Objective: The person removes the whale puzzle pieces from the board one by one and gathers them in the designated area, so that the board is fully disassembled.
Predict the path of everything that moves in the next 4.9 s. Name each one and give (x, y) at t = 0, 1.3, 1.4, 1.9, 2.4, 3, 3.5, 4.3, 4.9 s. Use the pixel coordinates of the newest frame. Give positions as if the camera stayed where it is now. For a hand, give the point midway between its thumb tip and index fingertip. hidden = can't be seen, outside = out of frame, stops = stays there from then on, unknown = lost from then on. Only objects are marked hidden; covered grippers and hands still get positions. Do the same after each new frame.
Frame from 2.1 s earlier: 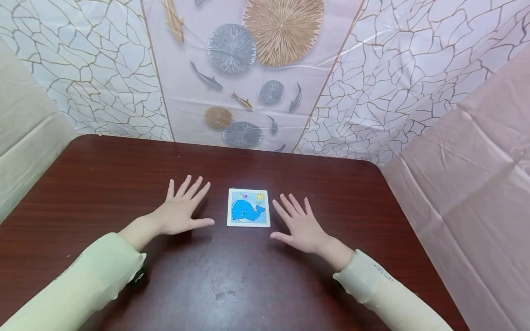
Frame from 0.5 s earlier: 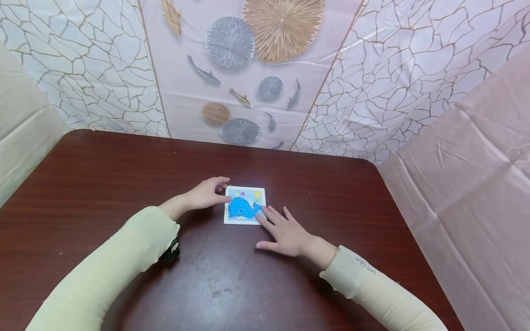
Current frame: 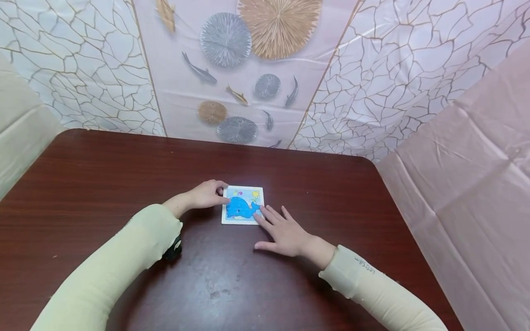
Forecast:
light blue corner puzzle piece: (231, 193) (231, 192) (231, 192) (232, 192) (232, 191) (232, 190) (232, 190) (215, 180) (193, 179)
left hand: (235, 194) (234, 190) (233, 189) (233, 187) (236, 187) (236, 188) (237, 187) (219, 175) (197, 174)

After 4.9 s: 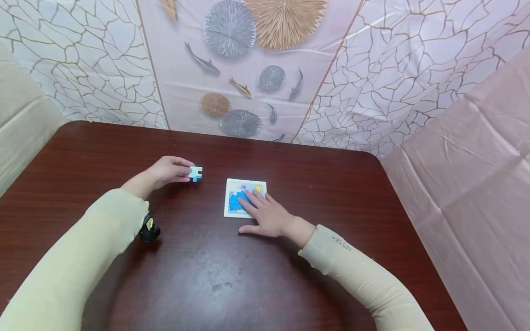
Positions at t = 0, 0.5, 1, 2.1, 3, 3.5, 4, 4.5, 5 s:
light blue corner puzzle piece: (195, 173) (185, 175) (176, 180) stops
left hand: (200, 168) (189, 169) (181, 175) (206, 167) (238, 176) (244, 179) stops

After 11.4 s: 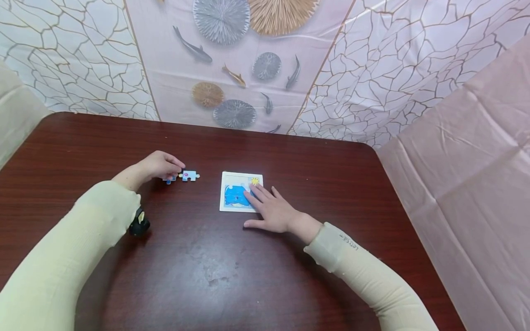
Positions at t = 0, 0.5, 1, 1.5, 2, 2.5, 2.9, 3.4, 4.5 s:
left hand: (190, 169) (196, 164) (224, 163) (241, 168) (248, 169) (254, 173) (254, 171) unknown

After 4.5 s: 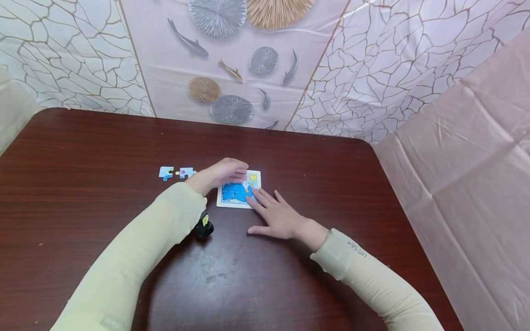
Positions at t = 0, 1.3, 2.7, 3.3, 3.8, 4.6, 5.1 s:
puzzle piece with yellow sun: (253, 177) (253, 177) (225, 168) (209, 167) (205, 168) stops
left hand: (252, 166) (257, 172) (229, 163) (213, 163) (210, 163) stops

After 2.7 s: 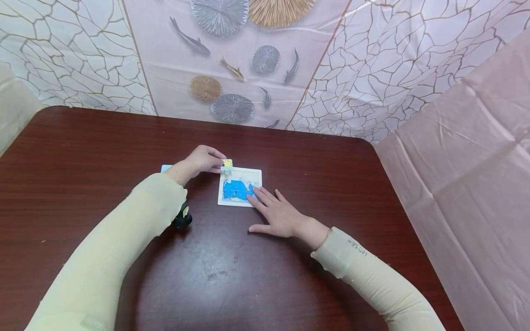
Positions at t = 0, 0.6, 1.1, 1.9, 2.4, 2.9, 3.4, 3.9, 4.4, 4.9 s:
puzzle piece with yellow sun: (226, 166) (210, 166) (207, 167) (205, 169) (205, 169) (205, 173) (205, 173) hidden hidden hidden
left hand: (230, 162) (214, 162) (211, 162) (209, 163) (208, 162) (208, 160) (224, 163) (234, 171) stops

